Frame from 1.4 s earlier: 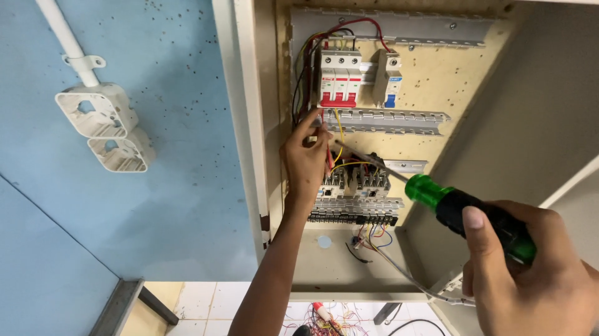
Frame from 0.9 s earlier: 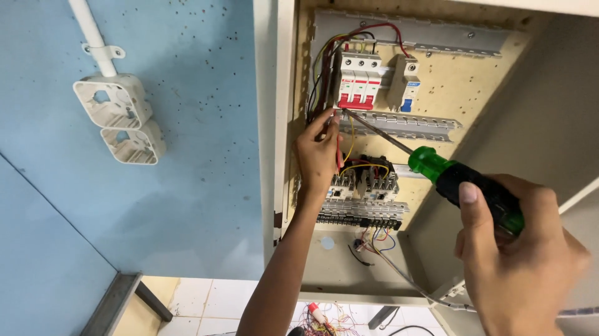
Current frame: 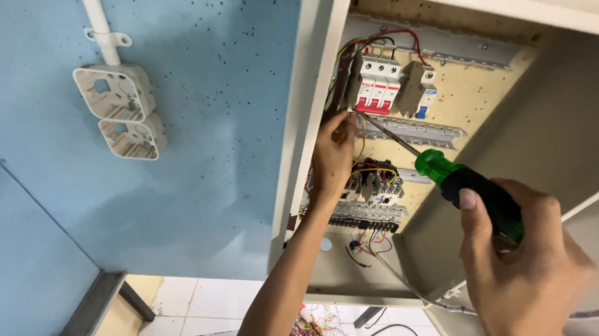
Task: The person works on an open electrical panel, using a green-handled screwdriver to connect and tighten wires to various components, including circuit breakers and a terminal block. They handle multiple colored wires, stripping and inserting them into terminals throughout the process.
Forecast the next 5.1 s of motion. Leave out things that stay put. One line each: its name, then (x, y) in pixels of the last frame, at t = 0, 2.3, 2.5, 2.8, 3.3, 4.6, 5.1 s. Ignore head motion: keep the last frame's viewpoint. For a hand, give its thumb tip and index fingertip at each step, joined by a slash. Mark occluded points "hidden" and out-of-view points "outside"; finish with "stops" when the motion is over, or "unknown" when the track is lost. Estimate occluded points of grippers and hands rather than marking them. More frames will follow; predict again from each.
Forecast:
green-handled screwdriver: (436, 166) hidden hidden hidden (398, 174) (392, 172) (401, 169)
left hand: (354, 126)/(348, 111) (378, 157)/(377, 168) (385, 154)/(391, 151) (359, 156)/(368, 154) (352, 157)/(364, 157) (349, 126)/(359, 116) (352, 126)/(360, 115)

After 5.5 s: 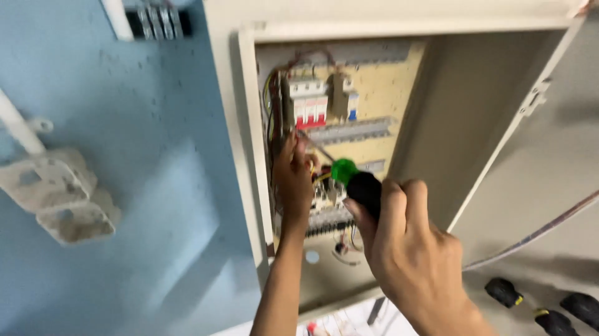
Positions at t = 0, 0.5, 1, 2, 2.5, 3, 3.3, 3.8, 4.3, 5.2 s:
green-handled screwdriver: (344, 172) (350, 169) (372, 170) (439, 206) (363, 277) (363, 277) (359, 279) stops
short red wire: (306, 153) (306, 155) (315, 157) (311, 160) (316, 174) (316, 175) (311, 174) (310, 174) (316, 174) (317, 169)
left hand: (301, 143)/(307, 135) (302, 143)/(299, 128) (312, 140)/(313, 132) (311, 158)/(305, 143) (309, 157)/(306, 144) (308, 158)/(309, 147) (313, 170)/(302, 151) (309, 165)/(299, 149) (319, 168)/(306, 148) (308, 183)/(305, 179)
right hand: (349, 203)/(390, 185) (346, 201)/(392, 187) (372, 198)/(418, 196) (457, 255)/(483, 221) (381, 282)/(378, 279) (377, 284)/(375, 281) stops

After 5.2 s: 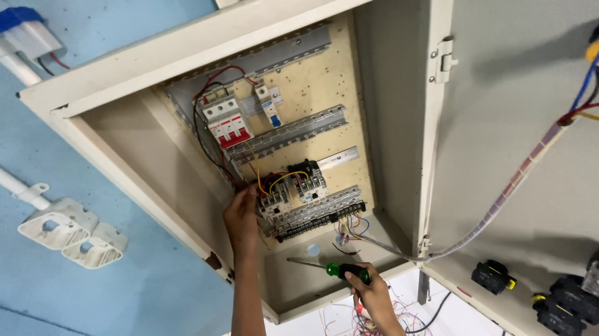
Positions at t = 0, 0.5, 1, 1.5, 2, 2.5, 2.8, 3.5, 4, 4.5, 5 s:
left hand: (252, 190)/(255, 185) (236, 189)/(241, 180) (257, 168)/(247, 157) (246, 176)/(243, 172) (251, 163)/(248, 156) (248, 158)/(250, 164) (262, 173)/(251, 157) (250, 167)/(252, 156) (267, 186)/(261, 179) (262, 185)/(261, 181) (249, 185)/(257, 185)

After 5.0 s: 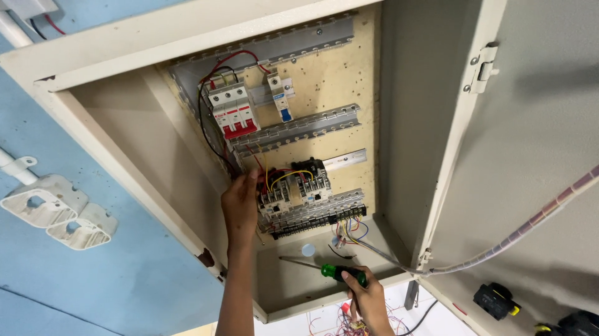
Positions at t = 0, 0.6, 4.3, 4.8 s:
green-handled screwdriver: (328, 270) (328, 269) (277, 270) (278, 264)
left hand: (254, 173)/(261, 174) (264, 203)/(263, 183) (260, 182)/(258, 177) (266, 185)/(264, 178)
right hand: (345, 273)/(344, 271) (345, 272)/(345, 272) (252, 300)/(287, 268) (259, 296)/(296, 258)

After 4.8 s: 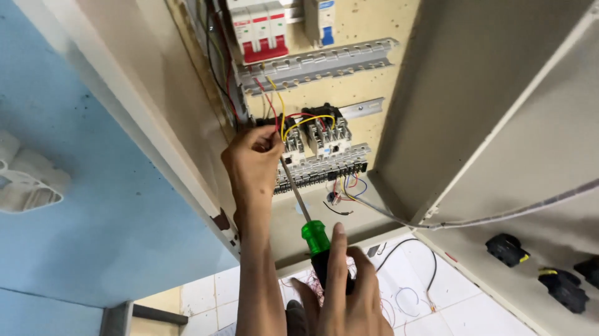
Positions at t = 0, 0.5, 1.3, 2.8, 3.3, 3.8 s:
right hand: (293, 272)/(341, 227) (315, 276)/(330, 231) (325, 274)/(336, 237) (316, 276)/(329, 236) (316, 273)/(328, 236) (319, 272)/(328, 233)

